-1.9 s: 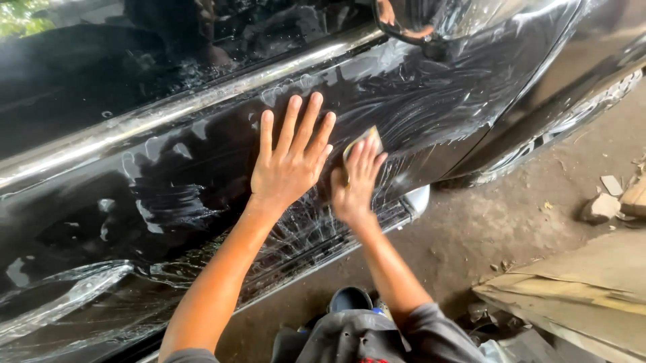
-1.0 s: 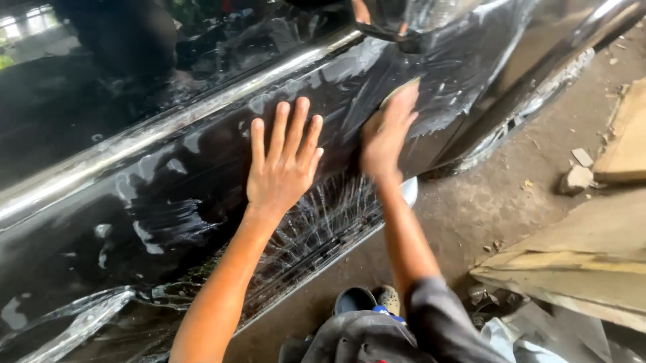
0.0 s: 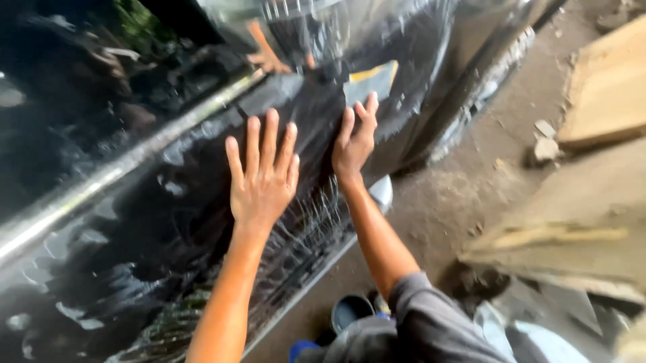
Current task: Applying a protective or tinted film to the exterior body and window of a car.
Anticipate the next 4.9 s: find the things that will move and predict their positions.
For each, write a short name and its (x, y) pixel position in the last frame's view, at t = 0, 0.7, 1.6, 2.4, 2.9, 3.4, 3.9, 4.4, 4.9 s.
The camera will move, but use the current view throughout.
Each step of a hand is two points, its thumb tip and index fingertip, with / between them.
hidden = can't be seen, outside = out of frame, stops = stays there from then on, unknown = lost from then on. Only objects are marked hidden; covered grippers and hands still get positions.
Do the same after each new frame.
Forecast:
folded gray and yellow sandpaper: (369, 86) outside outside (345, 326) (417, 202) (396, 107) (331, 144) (292, 185) (302, 163)
left hand: (294, 155)/(291, 122) outside outside (345, 325)/(357, 328) (385, 203)/(367, 210) (264, 203)/(263, 167) (275, 192)/(274, 160) (254, 206)/(252, 176) (252, 201)/(252, 173)
right hand: (348, 108)/(361, 97) outside outside (348, 341)/(357, 330) (409, 215)/(418, 191) (372, 117)/(396, 99) (310, 166)/(334, 140) (287, 194)/(307, 160) (289, 182)/(309, 153)

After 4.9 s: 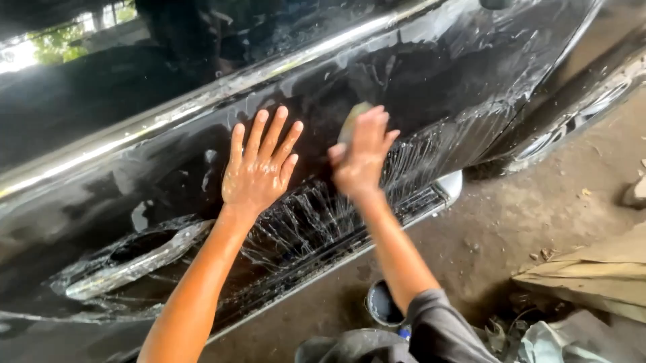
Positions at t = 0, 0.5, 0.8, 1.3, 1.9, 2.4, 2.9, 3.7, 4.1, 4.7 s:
folded gray and yellow sandpaper: (356, 124) (422, 100) (334, 149) (364, 131) (423, 105) (349, 140) (320, 171) (356, 139) (393, 122) (286, 189)
left hand: (296, 153)/(301, 120) (296, 153)/(301, 120) (297, 153)/(301, 119) (299, 151)/(302, 116) (296, 150)/(297, 114) (299, 150)/(301, 115) (302, 151)/(302, 116) (295, 149)/(297, 119) (291, 157)/(296, 132) (272, 151)/(288, 123)
right hand: (338, 142)/(367, 113) (405, 112)/(440, 88) (323, 158)/(354, 134) (349, 149)/(372, 118) (394, 121)/(424, 103) (328, 162)/(355, 141) (299, 186)/(326, 163) (338, 154)/(363, 143) (371, 138)/(396, 120) (277, 200)/(293, 172)

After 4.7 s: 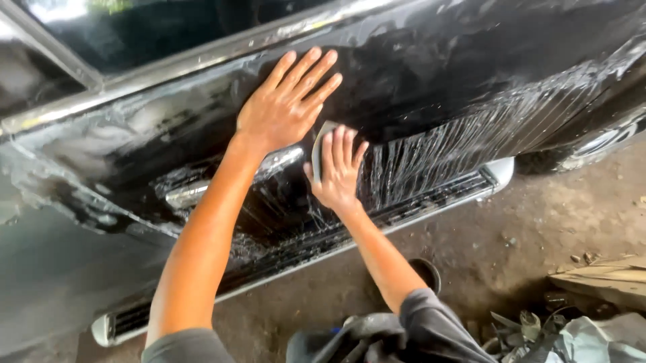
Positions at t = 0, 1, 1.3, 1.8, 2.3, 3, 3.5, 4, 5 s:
folded gray and yellow sandpaper: (327, 147) (430, 60) (458, 28) (465, 46) (572, 20) outside outside (486, 37) (451, 66)
left hand: (320, 102)/(341, 71) (336, 84)/(333, 30) (342, 83)/(338, 29) (456, 38)/outside (464, 30)/outside (455, 34)/outside (451, 36)/outside (445, 46)/(450, 3) (418, 41)/(404, 10)
right hand: (317, 158)/(336, 129) (420, 89)/(438, 46) (435, 64)/(465, 21) (451, 59)/(491, 14) (543, 37)/(587, 15) outside (514, 14)/outside (467, 50)/(492, 23) (471, 73)/(451, 55)

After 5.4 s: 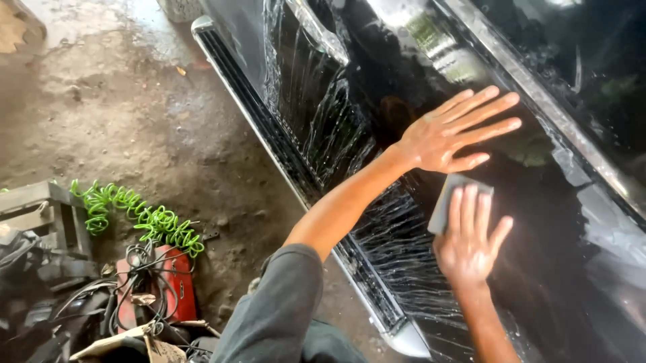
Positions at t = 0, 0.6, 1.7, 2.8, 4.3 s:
folded gray and yellow sandpaper: (456, 205) (491, 191) (504, 243) (512, 180) outside
left hand: (491, 154)/(519, 121) (503, 168)/(529, 134) (520, 262)/(499, 213) (535, 223)/(508, 180) outside
right hand: (458, 239)/(469, 202) (477, 217)/(497, 184) outside outside outside

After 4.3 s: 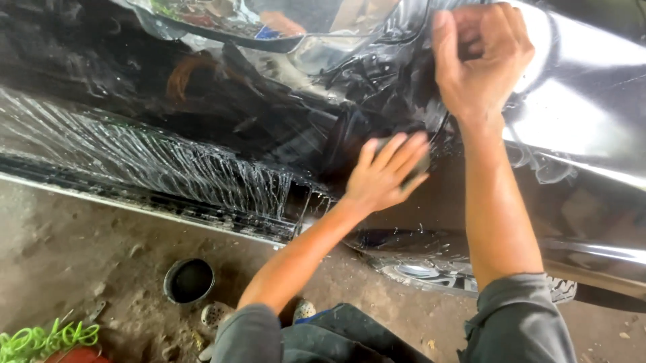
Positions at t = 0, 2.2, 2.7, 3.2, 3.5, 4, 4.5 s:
folded gray and yellow sandpaper: (412, 161) (69, 100) (17, 96) (106, 129) (55, 127) (15, 131) outside
left hand: (414, 179)/(413, 149) (95, 98)/(51, 93) (57, 97)/(13, 94) (115, 123)/(81, 105) (77, 128)/(43, 120) (17, 129)/outside outside

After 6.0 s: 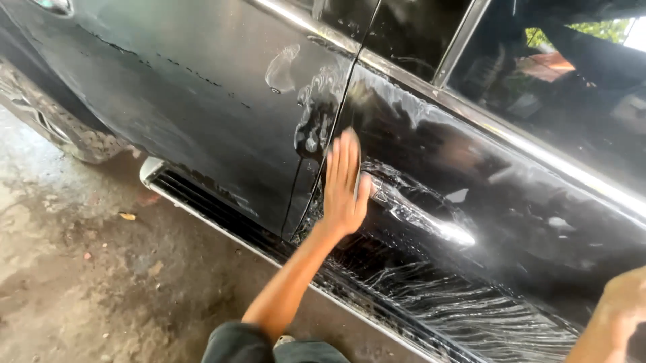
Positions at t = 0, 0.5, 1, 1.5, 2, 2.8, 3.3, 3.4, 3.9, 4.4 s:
folded gray and yellow sandpaper: (349, 156) (335, 196) (272, 225) (320, 179) (324, 183) (318, 183) (332, 197) (352, 207) (318, 176) (319, 174)
left hand: (364, 176)/(351, 140) (345, 215)/(343, 185) (249, 231)/(285, 226) (367, 198)/(414, 197) (382, 199)/(414, 206) (391, 214)/(417, 197) (387, 212)/(412, 196) (388, 212)/(412, 194) (378, 215)/(415, 207) (372, 212)/(414, 206)
right hand: (636, 275)/(628, 274) (622, 336)/(612, 335) (266, 220)/(291, 210) (308, 170)/(338, 189) (313, 178)/(336, 184) (312, 175)/(335, 180) (333, 197)/(354, 188) (341, 205)/(367, 200) (309, 178)/(336, 179) (311, 174)/(331, 166)

